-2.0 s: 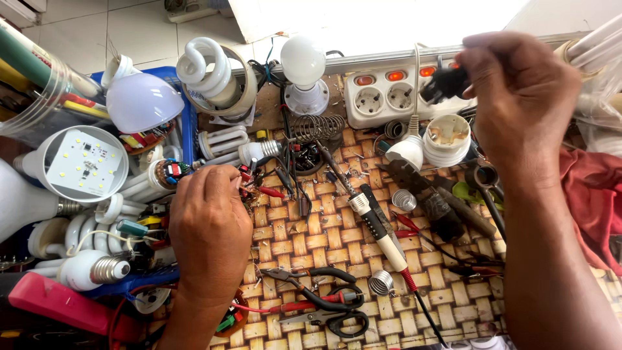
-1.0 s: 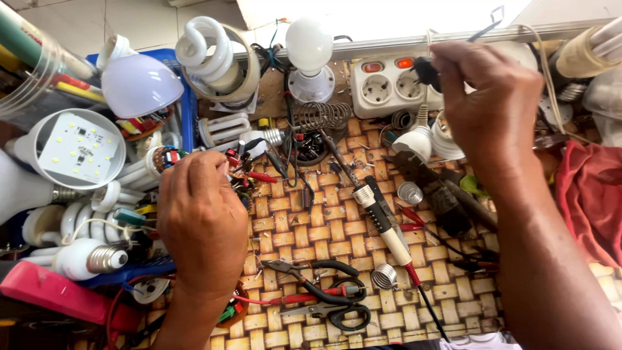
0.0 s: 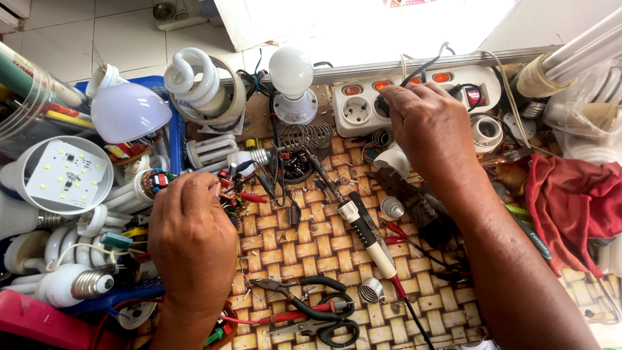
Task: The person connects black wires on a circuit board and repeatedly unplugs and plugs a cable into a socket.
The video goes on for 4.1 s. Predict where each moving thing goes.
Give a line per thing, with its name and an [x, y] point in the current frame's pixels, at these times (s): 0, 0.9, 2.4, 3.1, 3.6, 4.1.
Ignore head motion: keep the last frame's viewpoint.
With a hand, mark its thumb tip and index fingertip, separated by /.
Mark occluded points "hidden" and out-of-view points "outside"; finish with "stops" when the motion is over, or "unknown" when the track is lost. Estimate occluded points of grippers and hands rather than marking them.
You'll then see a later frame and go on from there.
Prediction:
black lead with alligator clip: [266, 185] [266, 185] [266, 185] [266, 185] [259, 166] [252, 171]
thin black wire with taped joint: hidden hidden [292, 199] [289, 186] [301, 187] [296, 186]
left hand: [210, 181]/[214, 182] [213, 181]/[217, 183] [201, 189]/[208, 189] [207, 181]/[210, 180] [244, 186]/[242, 179] [244, 185]/[245, 184]
right hand: [391, 100]/[384, 89] [383, 96]/[381, 97] [321, 224]/[301, 222] [307, 181]/[309, 182] [308, 177]/[309, 175] [304, 180]/[303, 178]

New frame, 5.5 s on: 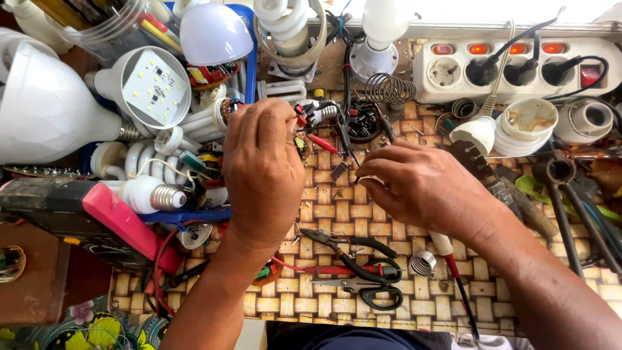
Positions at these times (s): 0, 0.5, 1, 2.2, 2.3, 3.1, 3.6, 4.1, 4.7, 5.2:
small round circuit board with wires: [302, 144] [319, 132] [320, 133] hidden hidden [329, 172] [322, 176] stops
black lead with alligator clip: [342, 134] [342, 134] [342, 134] hidden hidden hidden [332, 116] [338, 130] [345, 146] [335, 146]
thin black wire with taped joint: [356, 165] [357, 165] [359, 154] [368, 167] [363, 168] [352, 167] [351, 165] [348, 168] hidden hidden
left hand: [279, 118]/[292, 120] [307, 127]/[315, 130] [298, 133]/[313, 134] [353, 165]/[350, 155] [348, 164]/[345, 159] [332, 155]/[324, 162] [317, 143]/[329, 145] [332, 147]/[333, 153] [342, 147]/[341, 151] [326, 138]/[321, 145]
right hand: [363, 186]/[359, 177] [362, 155]/[368, 151] [367, 158]/[369, 153] [380, 147]/[382, 141] [384, 156]/[383, 147] [365, 162]/[366, 160] [362, 163]/[363, 163] [359, 159]/[361, 159] [359, 155]/[354, 147] [353, 156]/[346, 159]

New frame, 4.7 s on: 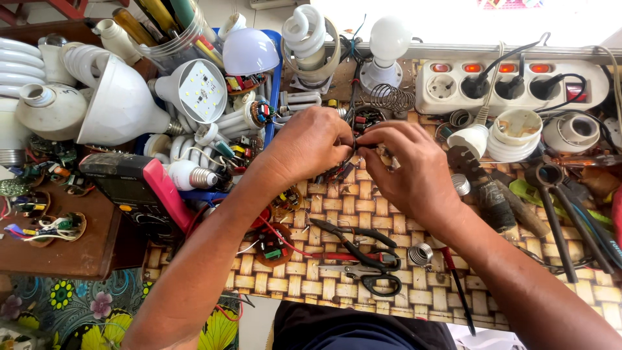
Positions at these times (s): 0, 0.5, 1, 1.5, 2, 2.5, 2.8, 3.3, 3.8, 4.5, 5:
black power plug with cable: [475, 86] [475, 86] [475, 86] [475, 86] [475, 86] [475, 86] [475, 86] [475, 86] [475, 86] [485, 82] [495, 98]
black lead with alligator clip: [353, 144] [344, 144] [319, 115] hidden hidden hidden hidden hidden hidden hidden hidden
left hand: [350, 145]/[350, 150] [336, 138]/[333, 144] [316, 123]/[308, 125] [326, 129]/[303, 118] [323, 121]/[315, 110] [340, 122]/[329, 117] [345, 112]/[336, 109] [329, 109]/[327, 115] [330, 109]/[330, 113] [401, 108]/[393, 104] [311, 125]/[312, 122]
right hand: [363, 149]/[359, 141] [359, 149]/[352, 152] [368, 159]/[367, 154] [367, 163]/[365, 157] [370, 168]/[368, 155] [383, 159]/[380, 151] [408, 129]/[406, 121] [507, 62]/[507, 62] [568, 42]/[560, 42] [501, 57]/[506, 67] [375, 157]/[372, 155]

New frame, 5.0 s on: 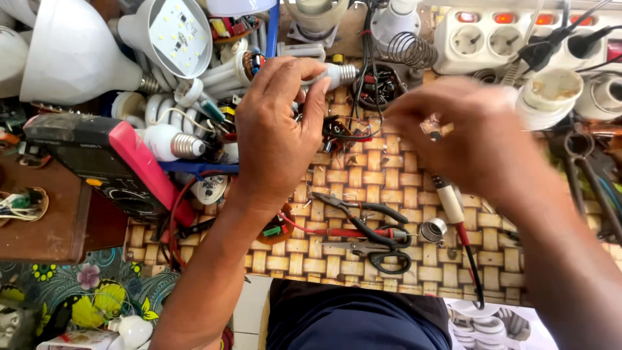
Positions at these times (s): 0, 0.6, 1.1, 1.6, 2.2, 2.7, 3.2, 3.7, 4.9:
small round circuit board with wires: [335, 134] [335, 134] [349, 119] [353, 132] [358, 124] [345, 115] [344, 124] [343, 109] [325, 106]
black lead with alligator clip: hidden [342, 104] [358, 95] [361, 102] [368, 104] [402, 81] [338, 147] [339, 121] [331, 123]
red alligator clip lead: [362, 138] [362, 138] [362, 138] [362, 138] [362, 138] [362, 138] [362, 138] [362, 138] [361, 100]
left hand: [323, 78]/[324, 73] [332, 92]/[332, 87] [359, 138]/[350, 111] [359, 128]/[352, 119] [359, 131]/[352, 121] [342, 110]/[338, 107] [343, 129]/[341, 119] [329, 111]/[340, 101] [320, 94]/[310, 104]
right hand: [392, 121]/[388, 118] [367, 121]/[367, 119] [381, 113]/[377, 117] [369, 106]/[365, 88] [370, 105]/[370, 99] [404, 94]/[399, 81] [401, 100]/[390, 113] [376, 129]/[368, 116] [374, 109]/[393, 113]

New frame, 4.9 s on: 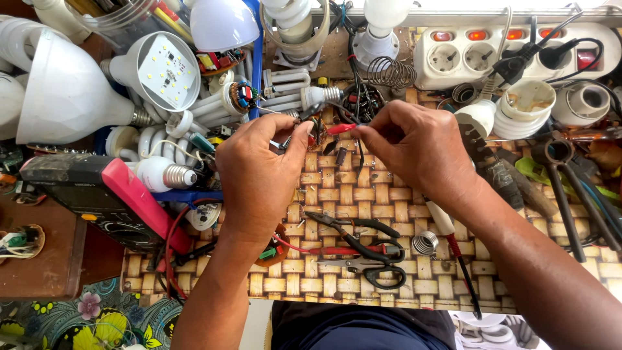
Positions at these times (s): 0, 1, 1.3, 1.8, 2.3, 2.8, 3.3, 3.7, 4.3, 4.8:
small round circuit board with wires: [311, 132] [304, 121] [300, 121] [299, 118] [299, 118] [304, 117] [326, 123] [334, 121] stops
black lead with alligator clip: [311, 112] [311, 112] [311, 112] [311, 112] [322, 153] [358, 121] [358, 114] [363, 110] [357, 120] [358, 119]
red alligator clip lead: [341, 128] [323, 129] stops
thin black wire with taped joint: hidden [372, 137] [348, 165] [346, 208] stops
left hand: [304, 123]/[296, 132] [298, 113]/[291, 118] [293, 112]/[287, 114] [292, 112]/[287, 111] [295, 114]/[287, 116] [299, 116]/[291, 112] [322, 130]/[322, 121] [334, 136]/[338, 132] [338, 138]/[341, 132] [333, 137]/[334, 123]
right hand: [358, 131]/[377, 135] [386, 149]/[389, 147] [393, 159]/[378, 147] [354, 173]/[346, 172] [339, 155]/[345, 158] [373, 136]/[361, 116] [366, 122]/[361, 114] [369, 115]/[370, 104] [363, 132]/[365, 123] [364, 135]/[364, 127]

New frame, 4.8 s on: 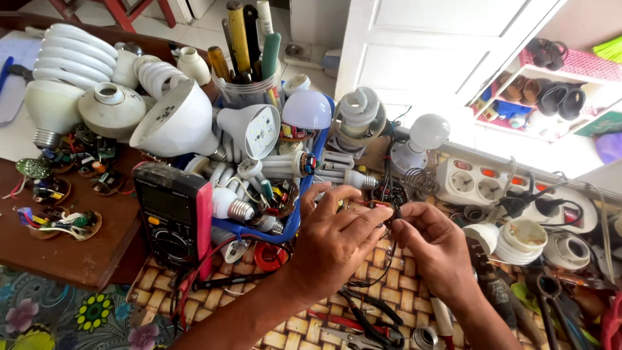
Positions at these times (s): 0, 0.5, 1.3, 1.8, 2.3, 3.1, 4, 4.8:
small round circuit board with wires: [379, 208] [383, 210] [393, 214] [392, 217] [377, 210] [379, 216] [374, 209] [372, 208]
black lead with alligator clip: [397, 211] [402, 211] [411, 210] [408, 213] [399, 214] [400, 218] [387, 217] [387, 217]
left hand: [380, 220]/[388, 211] [384, 220]/[387, 222] [400, 232]/[398, 217] [385, 212]/[369, 177] [365, 200]/[366, 199] [365, 206]/[370, 205] [360, 199]/[364, 199] [359, 198]/[364, 197]
right hand: [396, 225]/[396, 218] [400, 223]/[401, 218] [403, 222]/[396, 223] [402, 223]/[396, 226] [398, 222]/[390, 220] [394, 220]/[401, 219] [403, 221]/[406, 219] [371, 293]/[368, 287]

